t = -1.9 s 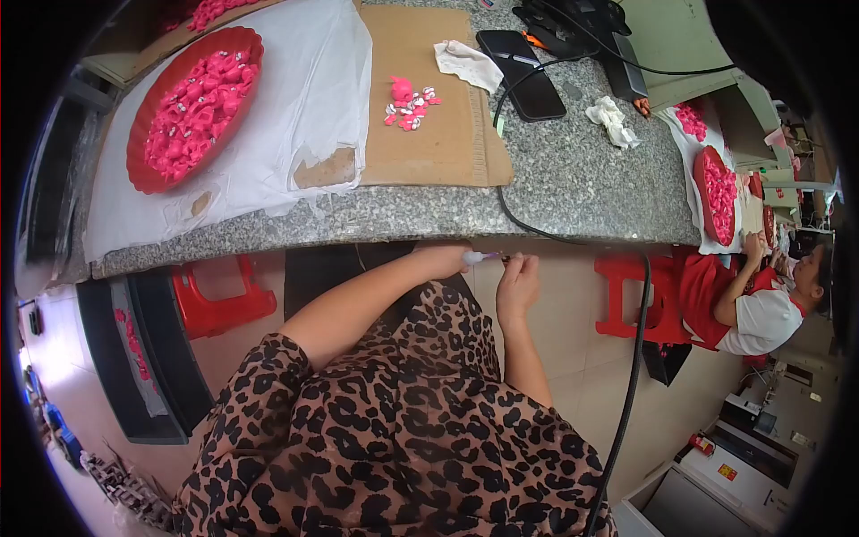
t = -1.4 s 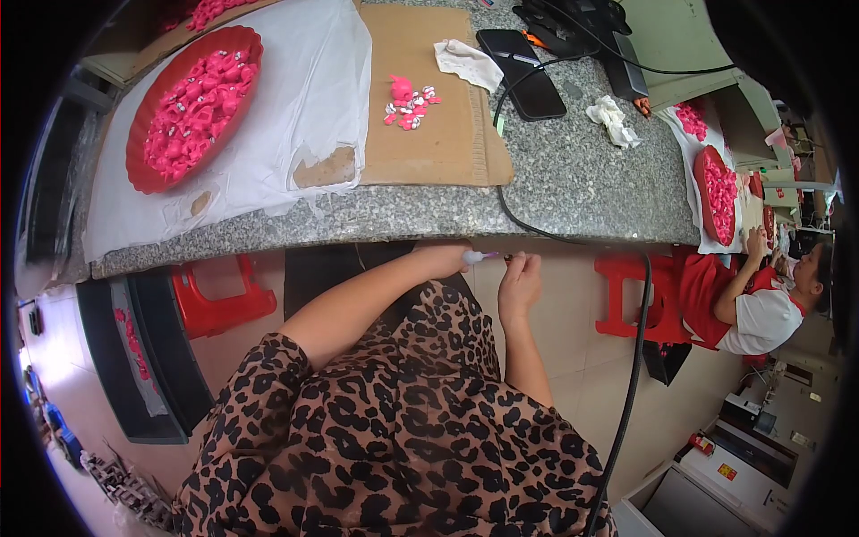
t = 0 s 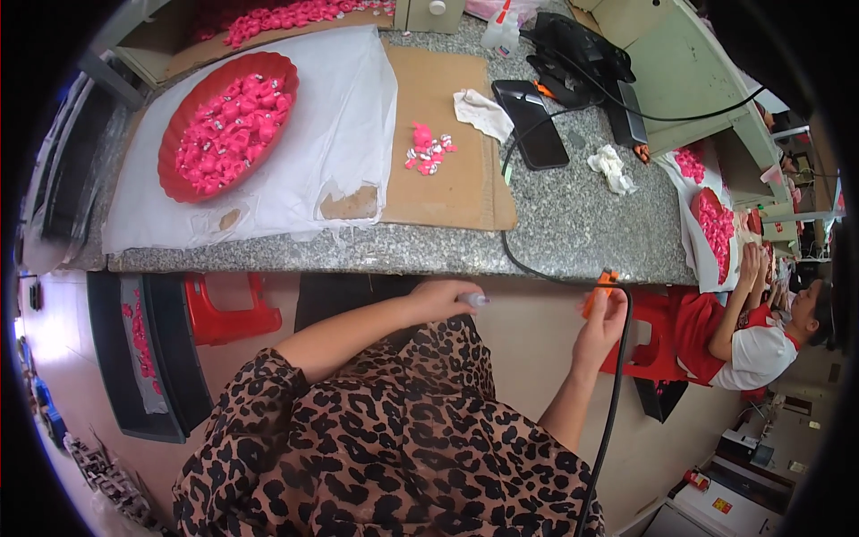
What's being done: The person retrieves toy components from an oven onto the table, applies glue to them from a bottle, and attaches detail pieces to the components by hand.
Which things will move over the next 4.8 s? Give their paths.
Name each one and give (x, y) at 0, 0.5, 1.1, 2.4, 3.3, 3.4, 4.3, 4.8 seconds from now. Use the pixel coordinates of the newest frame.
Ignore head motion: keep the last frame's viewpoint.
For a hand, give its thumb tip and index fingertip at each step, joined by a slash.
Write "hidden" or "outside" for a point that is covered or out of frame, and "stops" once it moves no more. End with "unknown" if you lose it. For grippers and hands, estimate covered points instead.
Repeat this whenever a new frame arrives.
small translucent glue bottle with purple tip: (472, 299) (470, 259) (506, 197) (476, 200) (473, 205) stops
orange lighter: (600, 293) (581, 226) stops
pink toy body: (421, 136) (421, 136) (421, 136) (397, 189) stops
left hand: (476, 317)/(481, 300) (481, 286)/(489, 262) (466, 187)/(473, 151) (406, 199)/(401, 181) stops
right hand: (604, 294)/(605, 289) (576, 293)/(577, 298) (525, 196)/(491, 188) (474, 199)/(486, 189) (468, 207)/(485, 193) (469, 205)/(485, 192) unknown

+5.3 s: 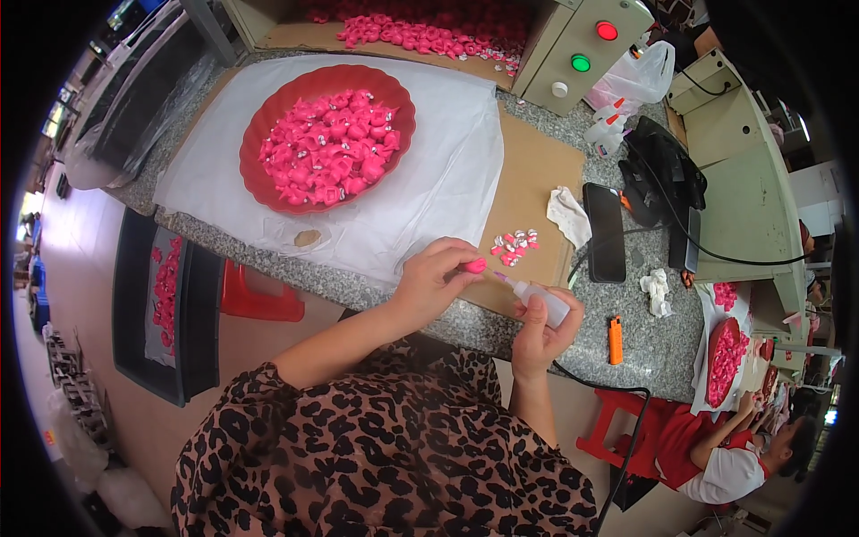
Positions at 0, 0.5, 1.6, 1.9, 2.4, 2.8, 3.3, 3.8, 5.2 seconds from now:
small translucent glue bottle with purple tip: (541, 302) (552, 290) (543, 295) (540, 299) (539, 299) (561, 285) (553, 291) (557, 273) (518, 291)
right hand: (541, 301)/(552, 295) (555, 287)/(562, 281) (543, 291)/(553, 286) (539, 297)/(552, 289) (540, 298)/(552, 292) (564, 288)/(566, 282) (570, 286)/(554, 277) (534, 271)/(536, 255) (497, 271)/(496, 271)

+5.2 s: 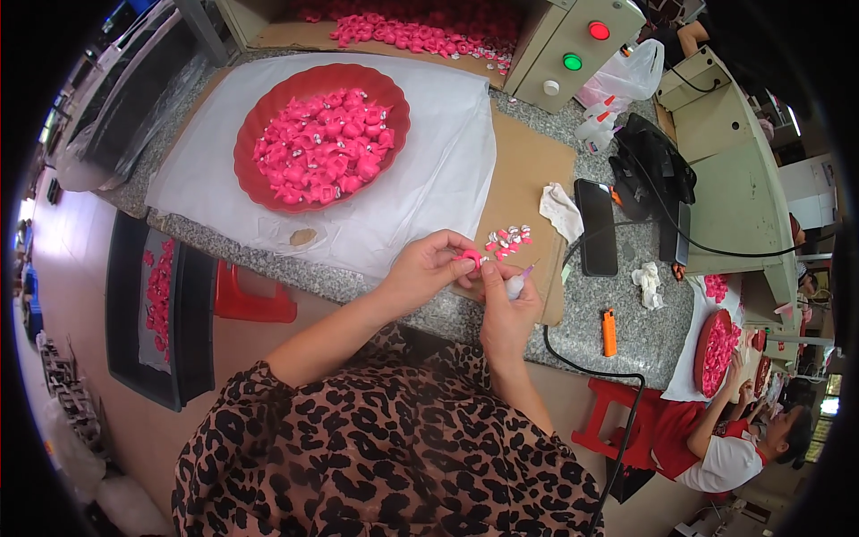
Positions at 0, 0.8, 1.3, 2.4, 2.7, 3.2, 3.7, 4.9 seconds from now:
small translucent glue bottle with purple tip: (514, 286) (531, 286) (502, 294) (500, 294) (501, 291) (499, 292) (497, 296) (552, 280)
pink toy body: (471, 259) (475, 264) (479, 266) (480, 266) (480, 264) (480, 265) (485, 265) (326, 83)
left hand: (472, 265)/(477, 255) (476, 267)/(482, 257) (490, 278)/(501, 277) (493, 276)/(501, 279) (485, 273)/(498, 275) (487, 272)/(498, 277) (480, 273)/(493, 269) (416, 58)/(418, 51)
right hand: (493, 266)/(491, 267) (505, 274)/(501, 266) (500, 271)/(492, 275) (500, 271)/(486, 277) (501, 268)/(487, 278) (499, 269)/(483, 279) (509, 265)/(489, 276) (548, 278)/(556, 264)

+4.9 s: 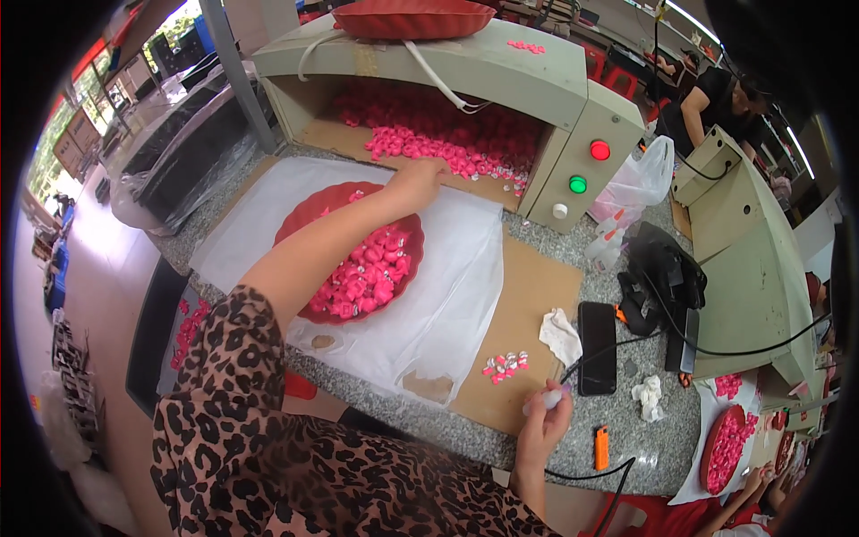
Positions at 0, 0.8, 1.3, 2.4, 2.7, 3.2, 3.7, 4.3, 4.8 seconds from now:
small translucent glue bottle with purple tip: (548, 400) (558, 417) (556, 419) (547, 398) (540, 392) (541, 398) (531, 401) (505, 393) (514, 386)
pink toy body: hidden hidden hidden hidden (416, 374) hidden hidden (436, 384) (479, 388)
left hand: (442, 179)/(445, 171) (516, 127)/(515, 100) (506, 119)/(503, 107) (477, 345)/(499, 323) (493, 342)/(510, 300) (413, 411)/(423, 389) (397, 402)/(399, 389) (440, 400)/(450, 373) (481, 404)/(493, 386)
right hand: (543, 399)/(553, 385) (558, 413)/(554, 421) (553, 416)/(554, 418) (540, 396)/(549, 384) (541, 388)/(553, 370) (557, 390)/(550, 373) (547, 399)/(540, 385) (522, 398)/(508, 379) (532, 384)/(517, 377)

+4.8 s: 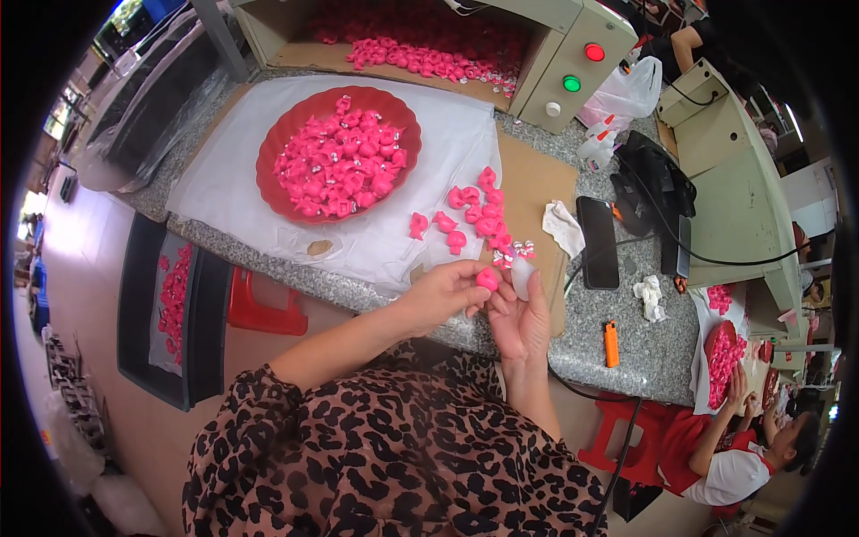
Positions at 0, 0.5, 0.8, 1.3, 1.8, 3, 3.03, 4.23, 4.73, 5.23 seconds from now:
small translucent glue bottle with purple tip: (522, 277) (549, 291) (541, 314) (534, 318) (532, 317) (545, 305) (544, 303) (534, 312) (533, 313) (546, 296)
left hand: (492, 297)/(501, 279) (482, 286)/(481, 272) stops
right hand: (541, 273)/(524, 267) (564, 289)/(556, 281) (544, 314)/(552, 303) (530, 319)/(545, 310) (530, 318)/(543, 309) (546, 302)/(552, 295) (544, 302)/(551, 296) (532, 311)/(542, 302) (532, 313)/(541, 304) (542, 303)/(544, 286)

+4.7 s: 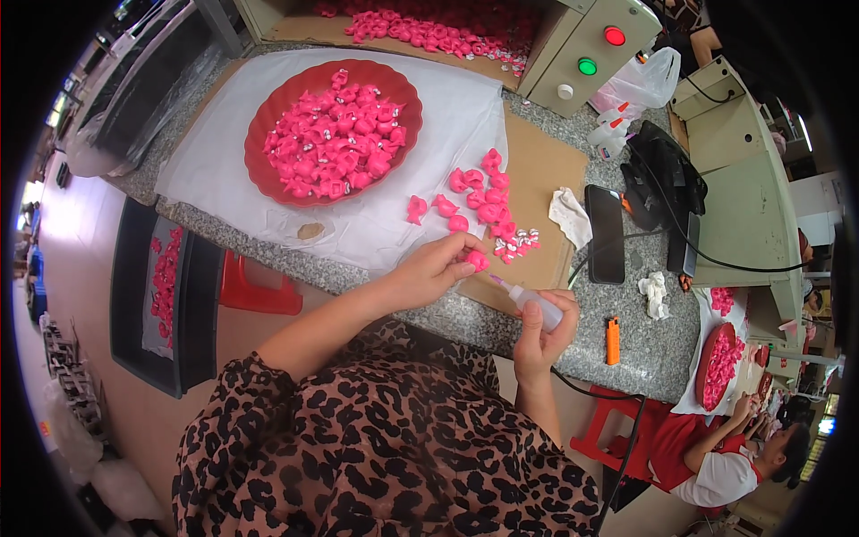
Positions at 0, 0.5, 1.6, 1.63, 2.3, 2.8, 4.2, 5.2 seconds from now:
small translucent glue bottle with purple tip: (536, 306) (550, 289) (513, 300) (512, 300) (514, 290) (505, 293) (506, 302) (515, 303)
left hand: (474, 271)/(484, 255) (478, 284)/(473, 263) (478, 278)/(488, 263) (478, 279)/(487, 264) (477, 280)/(485, 268) (480, 281)/(489, 271) (496, 288)/(500, 289) (467, 269)/(490, 282)
right hand: (535, 306)/(544, 297) (546, 295)/(549, 277) (504, 282)/(500, 280) (504, 282)/(500, 280) (496, 283)/(495, 280) (499, 278)/(489, 275) (501, 282)/(490, 281) (521, 279)/(503, 285)

